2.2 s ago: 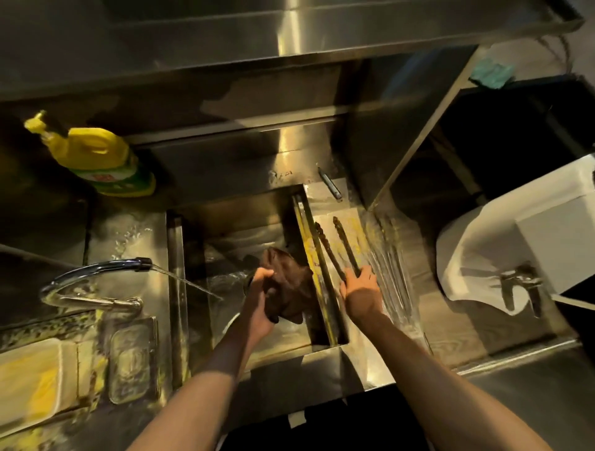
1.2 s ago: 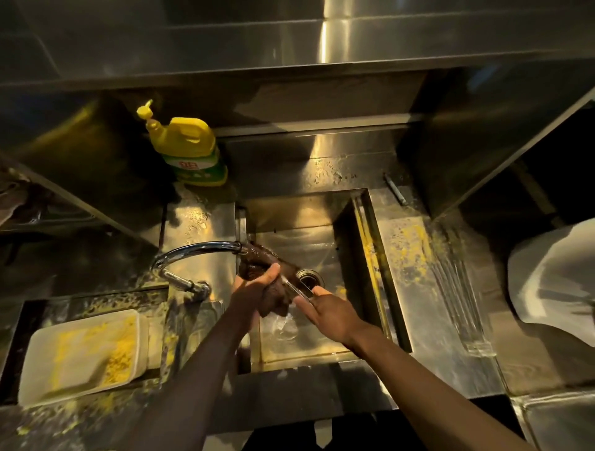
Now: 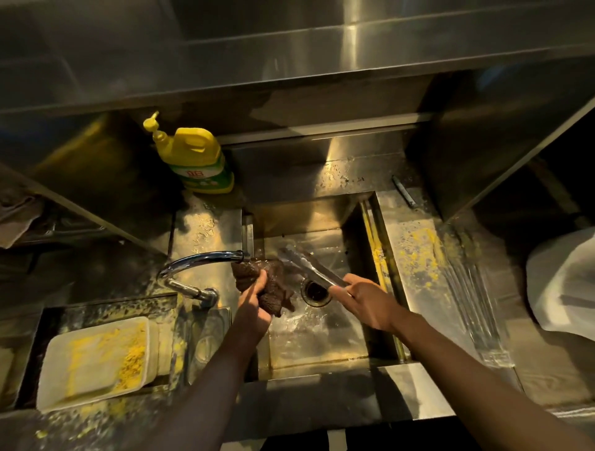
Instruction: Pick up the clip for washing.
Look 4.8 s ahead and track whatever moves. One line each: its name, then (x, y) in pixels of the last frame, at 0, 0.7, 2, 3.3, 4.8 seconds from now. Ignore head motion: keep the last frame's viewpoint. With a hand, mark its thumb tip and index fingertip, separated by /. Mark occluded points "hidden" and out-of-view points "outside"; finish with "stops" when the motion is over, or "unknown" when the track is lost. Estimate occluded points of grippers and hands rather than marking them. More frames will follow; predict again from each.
dark brown cloth: (262, 284) (276, 276) (282, 285) (304, 278) (487, 317)
red-handled metal tongs: (330, 279) (303, 285) (307, 294) (358, 266) outside
left hand: (268, 274)/(279, 273) (277, 271)/(279, 266) (288, 274)/(292, 274) (325, 278)/(307, 266) (504, 342)/(498, 313)
right hand: (328, 288)/(342, 309) (307, 284)/(323, 306) (302, 296)/(308, 318) (357, 272)/(360, 290) (581, 357)/(571, 384)

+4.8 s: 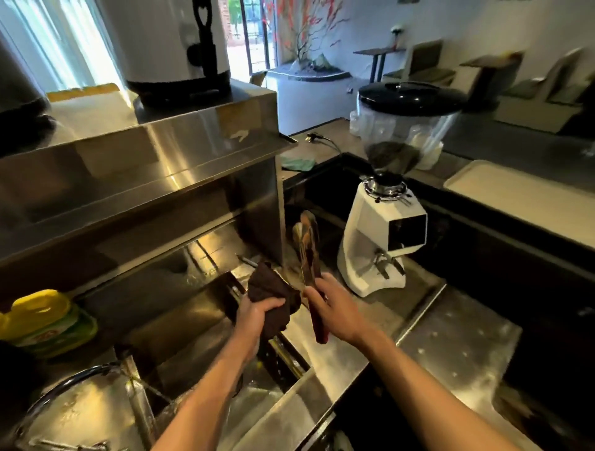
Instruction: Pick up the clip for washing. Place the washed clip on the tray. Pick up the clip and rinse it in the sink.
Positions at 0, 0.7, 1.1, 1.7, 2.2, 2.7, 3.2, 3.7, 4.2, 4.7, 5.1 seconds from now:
dark brown cloth: (273, 296) (443, 319) (579, 339) outside (559, 225) (545, 225) (540, 237) (497, 282) (386, 339) (288, 359) (283, 345)
red-handled metal tongs: (312, 274) (480, 313) outside outside (594, 230) (576, 233) (572, 227) (572, 227) (572, 227) hidden hidden
left hand: (285, 303)/(280, 291) (462, 331)/(450, 315) outside/(580, 332) outside (573, 241)/(576, 234) (554, 239)/(561, 229) (558, 247)/(553, 239) (509, 286)/(499, 275) (392, 340)/(393, 333) (296, 360)/(290, 356) (291, 350)/(287, 348)
right hand: (305, 285)/(307, 300) (492, 321)/(484, 336) outside outside outside (583, 198)/outside outside (541, 253)/(535, 260) (420, 300)/(421, 307) (340, 319)/(341, 323) (327, 316)/(333, 309)

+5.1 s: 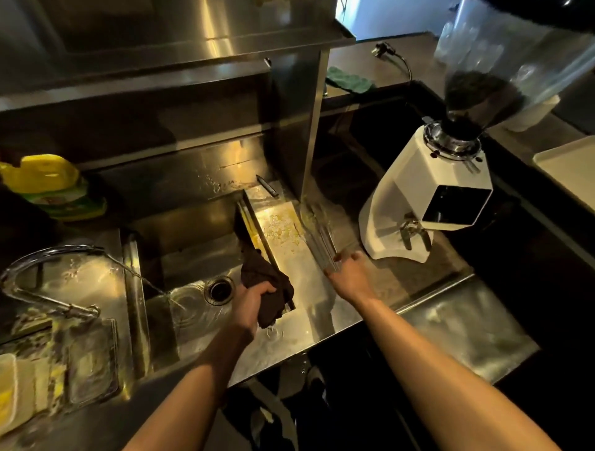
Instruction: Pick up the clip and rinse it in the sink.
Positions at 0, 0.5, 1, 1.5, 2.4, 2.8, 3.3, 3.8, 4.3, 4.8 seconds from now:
dark brown cloth: (267, 284) (277, 263) (275, 250) (213, 256) (124, 279) (130, 274) (127, 283) (116, 282) (138, 278) (134, 279)
clear plastic tongs: (321, 244) (322, 241) (322, 227) (248, 241) (173, 273) (162, 269) (171, 266) (171, 255) (154, 281) (160, 277)
left hand: (274, 291)/(271, 288) (283, 268)/(280, 259) (282, 252)/(274, 251) (209, 261)/(218, 250) (140, 268)/(143, 267) (139, 263)/(145, 260) (138, 274)/(142, 274) (123, 280)/(128, 275) (141, 259)/(151, 269) (138, 258)/(148, 269)
right hand: (326, 269)/(335, 262) (322, 250)/(335, 243) (319, 231)/(320, 239) (252, 246)/(258, 263) (175, 278)/(193, 288) (158, 274)/(174, 288) (167, 270)/(202, 278) (177, 263)/(197, 279) (152, 280)/(172, 299) (155, 277)/(181, 296)

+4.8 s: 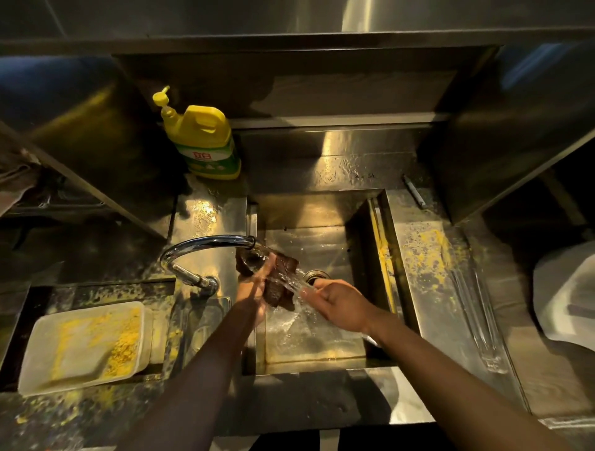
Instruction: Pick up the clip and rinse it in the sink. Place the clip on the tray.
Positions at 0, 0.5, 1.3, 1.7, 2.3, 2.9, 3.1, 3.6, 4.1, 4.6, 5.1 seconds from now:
dark brown cloth: (270, 275) (267, 284) (311, 289) (335, 294) (440, 254) outside outside outside outside outside outside
clear plastic tongs: (307, 291) (344, 275) (377, 297) (408, 294) outside outside outside hidden hidden outside outside
left hand: (282, 256)/(281, 264) (279, 281)/(270, 271) (340, 292)/(319, 281) (359, 292)/(339, 280) (461, 267)/(456, 243) outside outside outside outside outside outside
right hand: (300, 289)/(317, 315) (346, 285)/(362, 308) (371, 297)/(387, 309) (398, 285)/(410, 310) (568, 271)/(569, 270) outside outside unknown

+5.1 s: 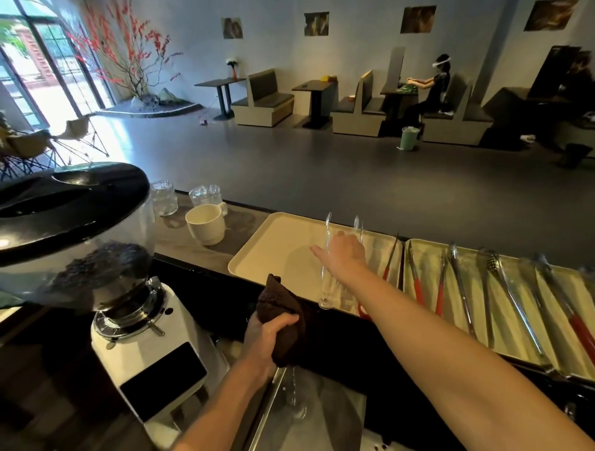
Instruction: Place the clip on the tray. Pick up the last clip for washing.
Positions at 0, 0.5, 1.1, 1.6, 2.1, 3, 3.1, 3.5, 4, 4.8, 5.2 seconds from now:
dark brown cloth: (281, 316) (228, 375) outside outside outside outside outside hidden hidden hidden outside
left hand: (297, 318)/(296, 307) (241, 375)/(235, 356) outside outside outside outside outside outside outside unknown
right hand: (312, 242)/(338, 243) (267, 284)/(281, 295) outside outside outside outside outside outside outside outside outside

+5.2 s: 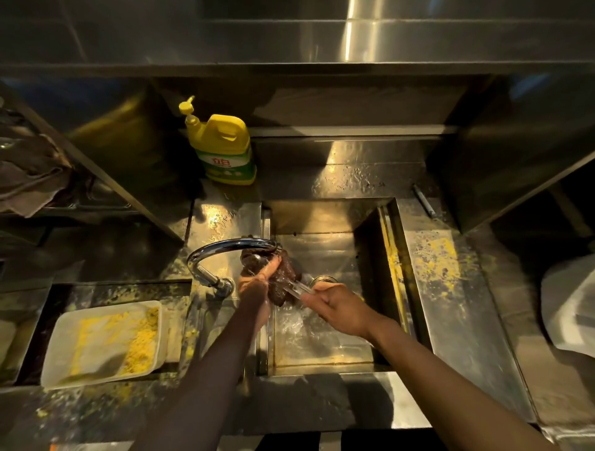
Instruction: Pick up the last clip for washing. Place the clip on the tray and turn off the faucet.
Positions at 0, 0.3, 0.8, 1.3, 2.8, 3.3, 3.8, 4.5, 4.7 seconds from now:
dark brown cloth: (271, 274) (266, 271) (266, 275) (268, 283) (594, 337) outside outside outside outside
clear plastic tongs: (305, 293) (312, 286) (313, 289) (333, 272) outside outside hidden outside outside
left hand: (281, 260)/(280, 260) (280, 271)/(274, 261) (270, 282)/(265, 270) (278, 283)/(269, 276) outside outside outside outside outside
right hand: (301, 293)/(315, 316) (312, 289)/(322, 304) (316, 295)/(331, 308) (333, 286)/(347, 300) outside outside unknown

